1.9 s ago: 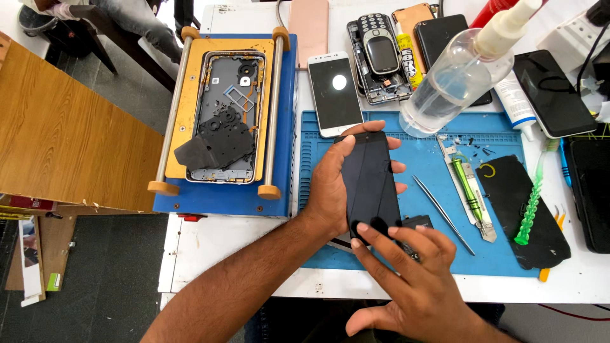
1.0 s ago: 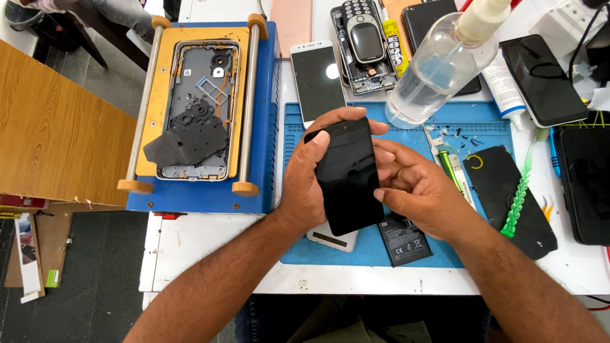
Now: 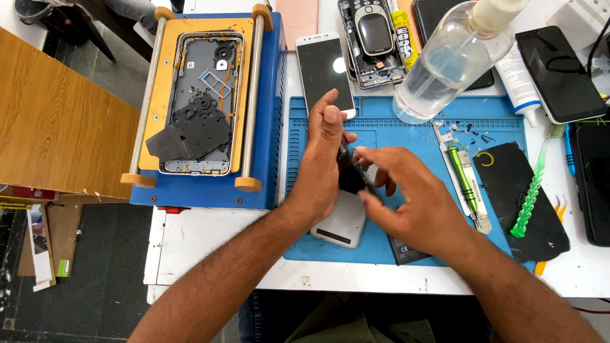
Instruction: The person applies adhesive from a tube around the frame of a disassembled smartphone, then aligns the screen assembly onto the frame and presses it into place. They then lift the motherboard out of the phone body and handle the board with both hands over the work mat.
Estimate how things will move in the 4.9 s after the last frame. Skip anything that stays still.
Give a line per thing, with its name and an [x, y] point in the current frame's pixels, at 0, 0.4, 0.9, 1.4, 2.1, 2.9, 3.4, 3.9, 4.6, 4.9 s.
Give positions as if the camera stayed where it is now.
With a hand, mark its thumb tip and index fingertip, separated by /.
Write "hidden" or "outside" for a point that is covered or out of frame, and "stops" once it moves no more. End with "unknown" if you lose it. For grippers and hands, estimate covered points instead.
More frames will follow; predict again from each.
black smartphone body with screen: [351, 171] [367, 143] [390, 170] [391, 167] [392, 162] [375, 169] [374, 175] [378, 176] [369, 177] [365, 174]
green phone motherboard: hidden [361, 104] [395, 138] [401, 143] [403, 158] [392, 200] [391, 172] [395, 173] [381, 187] [384, 179]
left hand: [319, 112]/[334, 98] [332, 122]/[317, 78] [383, 162]/[378, 94] [382, 159]/[378, 91] [376, 163]/[381, 89] [380, 145]/[375, 105] [383, 148]/[393, 134] [387, 152]/[398, 137] [376, 148]/[378, 120] [372, 144]/[373, 113]
right hand: [366, 202]/[360, 149] [392, 168]/[398, 109] [400, 164]/[420, 110] [421, 152]/[433, 130] [428, 153]/[431, 122] [417, 193]/[410, 174] [414, 168]/[412, 149] [415, 171]/[417, 150] [402, 188]/[387, 150] [404, 179]/[385, 143]

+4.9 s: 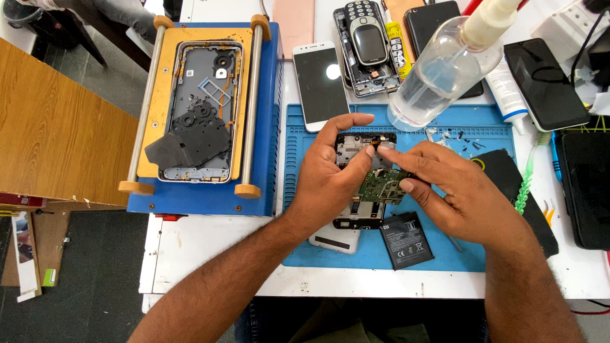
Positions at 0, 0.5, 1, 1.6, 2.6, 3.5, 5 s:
black smartphone body with screen: [364, 181] [363, 183] [366, 188] [382, 192] [393, 191] stops
green phone motherboard: [382, 186] [381, 187] [404, 178] [396, 179] [398, 161] stops
left hand: [371, 152]/[371, 122] [367, 155]/[373, 131] [371, 153]/[378, 129] [384, 161]/[395, 135] [380, 191]/[390, 116] [385, 174]/[401, 123] [382, 174]/[392, 116]
right hand: [401, 186]/[383, 151] [405, 192]/[377, 152] [424, 179]/[413, 154] [418, 170]/[418, 154] [422, 157]/[433, 129] [417, 157]/[431, 127] [407, 170]/[407, 145]

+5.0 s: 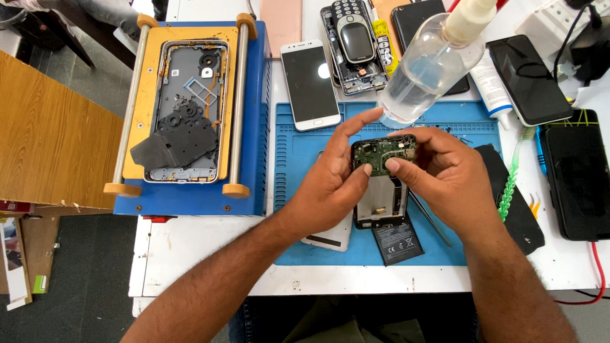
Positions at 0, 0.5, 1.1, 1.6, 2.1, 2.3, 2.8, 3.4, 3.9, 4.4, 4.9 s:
black smartphone body with screen: [382, 183] [379, 182] [376, 188] [378, 187] [382, 184] [383, 182] [383, 182] [370, 186] [363, 164] [369, 167] [371, 168]
green phone motherboard: [384, 156] [383, 155] [384, 164] [383, 163] [385, 160] [384, 159] [384, 157] [371, 150] [352, 134] [364, 142] [367, 147]
left hand: [368, 171]/[377, 112] [372, 165]/[383, 135] [357, 157]/[382, 150] [357, 159]/[382, 145] [355, 152]/[377, 138] [356, 153]/[373, 140] [362, 148]/[375, 135] [373, 158]/[373, 135] [357, 140]/[349, 118] [368, 154]/[355, 129] [377, 162]/[368, 123]
right hand: [393, 166]/[393, 141] [396, 163]/[406, 146] [393, 172]/[405, 154] [393, 170]/[403, 152] [393, 169]/[403, 150] [394, 169]/[402, 152] [393, 167]/[399, 146] [407, 157]/[396, 142] [385, 162]/[396, 143] [390, 158]/[397, 151] [395, 157]/[400, 149]

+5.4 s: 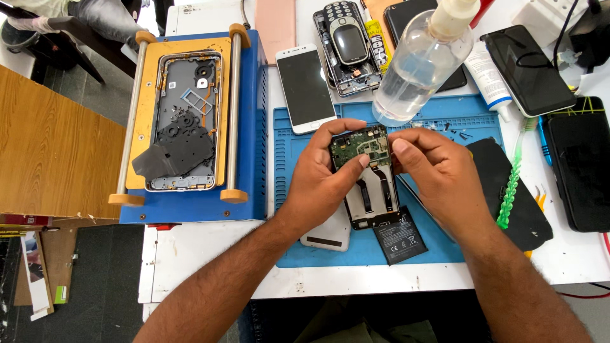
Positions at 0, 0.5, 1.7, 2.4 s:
black smartphone body with screen: [366, 177] [367, 179] [361, 195] [359, 188]
green phone motherboard: [360, 147] [365, 147] [368, 167] [363, 158]
left hand: [366, 159]/[361, 128] [366, 157]/[366, 132] [371, 176]/[376, 157] [368, 163]/[373, 145]
right hand: [400, 147]/[387, 142] [384, 161]/[383, 148] [396, 158]/[390, 146] [387, 151]/[379, 142]

